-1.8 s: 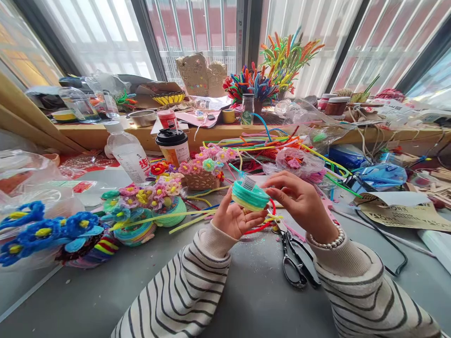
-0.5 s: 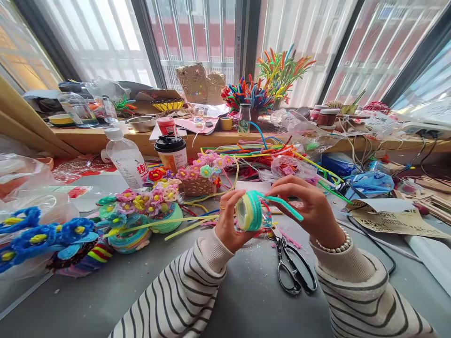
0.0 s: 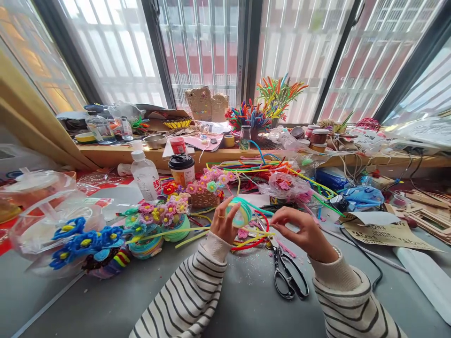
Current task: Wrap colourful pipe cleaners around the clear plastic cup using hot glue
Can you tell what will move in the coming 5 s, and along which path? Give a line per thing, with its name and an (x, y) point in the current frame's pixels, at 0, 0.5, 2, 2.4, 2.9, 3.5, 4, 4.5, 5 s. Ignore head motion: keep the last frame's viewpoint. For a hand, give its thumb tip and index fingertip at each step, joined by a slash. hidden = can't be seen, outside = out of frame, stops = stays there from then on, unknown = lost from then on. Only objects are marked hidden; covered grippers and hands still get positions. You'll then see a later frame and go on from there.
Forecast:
clear plastic cup wrapped in teal and yellow pipe cleaners: (238, 212) (236, 211) (259, 216) (256, 216) (257, 220) (273, 216) (262, 219) (259, 220) (258, 220)
left hand: (240, 219)/(240, 206) (225, 209)/(240, 209) (256, 227)/(258, 216) (246, 224)/(246, 233) (246, 227)/(243, 236) (252, 232)/(255, 227) (261, 239)/(260, 240) (260, 234)/(261, 233) (258, 231)/(254, 240)
right hand: (274, 228)/(271, 228) (277, 225)/(273, 225) (269, 223)/(274, 229) (265, 225)/(265, 230) (264, 229)/(267, 240) (280, 221)/(282, 236) (269, 225)/(270, 238) (261, 231)/(264, 242) (257, 234)/(262, 246)

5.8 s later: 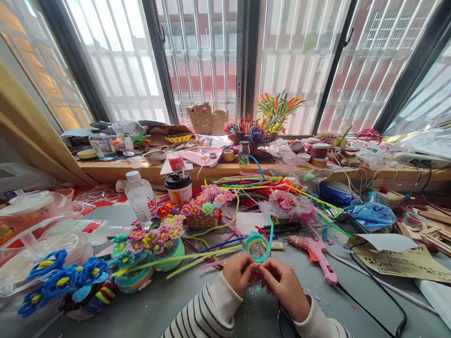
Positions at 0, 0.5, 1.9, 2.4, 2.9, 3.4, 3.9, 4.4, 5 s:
right hand: (257, 267)/(258, 278) (258, 273)/(259, 281) (259, 273)/(260, 283) (265, 267)/(265, 279) (276, 256)/(275, 254) (280, 253)/(281, 247) (263, 272)/(270, 237) (267, 263)/(265, 248) (267, 263)/(266, 249)

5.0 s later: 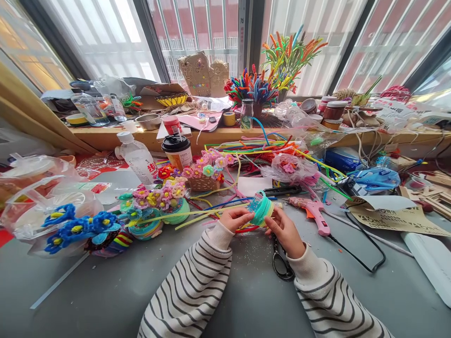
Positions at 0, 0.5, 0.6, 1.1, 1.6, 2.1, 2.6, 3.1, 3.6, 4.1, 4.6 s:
left hand: (256, 215)/(252, 219) (256, 215)/(253, 220) (257, 217)/(252, 219) (263, 223)/(255, 222) (250, 212)/(247, 207) (243, 202)/(249, 202) (248, 207)/(247, 202) (243, 200)/(248, 203) (249, 206)/(256, 206) (252, 208)/(258, 209) (253, 212)/(253, 206)
right hand: (264, 217)/(263, 207) (264, 217)/(263, 205) (264, 217)/(263, 205) (265, 219)/(260, 208) (269, 215)/(262, 207) (268, 216)/(261, 205) (271, 212)/(261, 204) (268, 216)/(260, 204) (279, 209)/(267, 207) (280, 211)/(269, 206) (272, 210)/(266, 204)

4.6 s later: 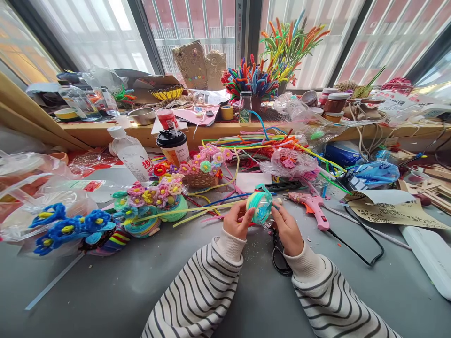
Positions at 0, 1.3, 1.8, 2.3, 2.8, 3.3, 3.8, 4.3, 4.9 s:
left hand: (252, 209)/(251, 202) (243, 197)/(250, 203) (243, 198)/(252, 203) (256, 213)/(252, 198) (262, 229)/(251, 197) (264, 231)/(252, 196) (265, 232)/(252, 195) (263, 231)/(249, 194) (248, 211)/(244, 196)
right hand: (271, 206)/(265, 200) (266, 210)/(261, 211) (266, 209)/(264, 207) (266, 213)/(267, 202) (275, 219)/(274, 194) (294, 223)/(274, 194) (289, 224)/(277, 193) (297, 220)/(272, 196) (303, 219)/(269, 194)

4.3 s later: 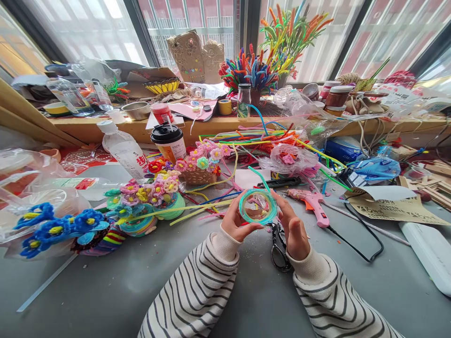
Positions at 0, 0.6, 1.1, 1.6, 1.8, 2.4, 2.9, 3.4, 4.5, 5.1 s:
clear plastic cup wrapped in teal and yellow pipe cleaners: (258, 207) (255, 204) (251, 204) (246, 205) (247, 205) (244, 203) (243, 202) (242, 203) (244, 201) (252, 206)
left hand: (262, 229)/(247, 192) (247, 209)/(242, 193) (239, 201)/(252, 195) (242, 202)/(249, 196) (238, 200)/(249, 198) (230, 191)/(249, 197) (237, 200)/(249, 199) (239, 202)/(249, 199) (232, 200)/(247, 194) (246, 203)/(256, 201)
right hand: (297, 218)/(271, 193) (303, 218)/(268, 191) (284, 219)/(262, 194) (275, 223)/(257, 198) (278, 225)/(260, 196) (277, 227)/(260, 201) (266, 232)/(256, 203) (261, 234)/(255, 203) (260, 229)/(258, 199) (271, 214)/(264, 212)

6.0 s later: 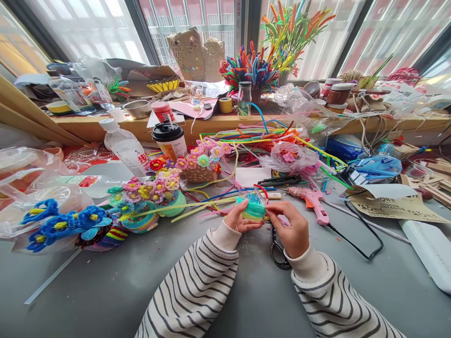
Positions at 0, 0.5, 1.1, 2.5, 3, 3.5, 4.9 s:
left hand: (250, 199)/(259, 208) (246, 198)/(255, 204) (252, 203)/(259, 206) (262, 215)/(251, 192) (264, 217)/(251, 192) (265, 217)/(253, 194) (267, 230)/(254, 198)
right hand: (269, 211)/(264, 208) (270, 216)/(259, 206) (266, 214)/(265, 210) (268, 216)/(268, 218) (261, 221)/(261, 220) (264, 224)/(261, 219) (263, 221)/(263, 224)

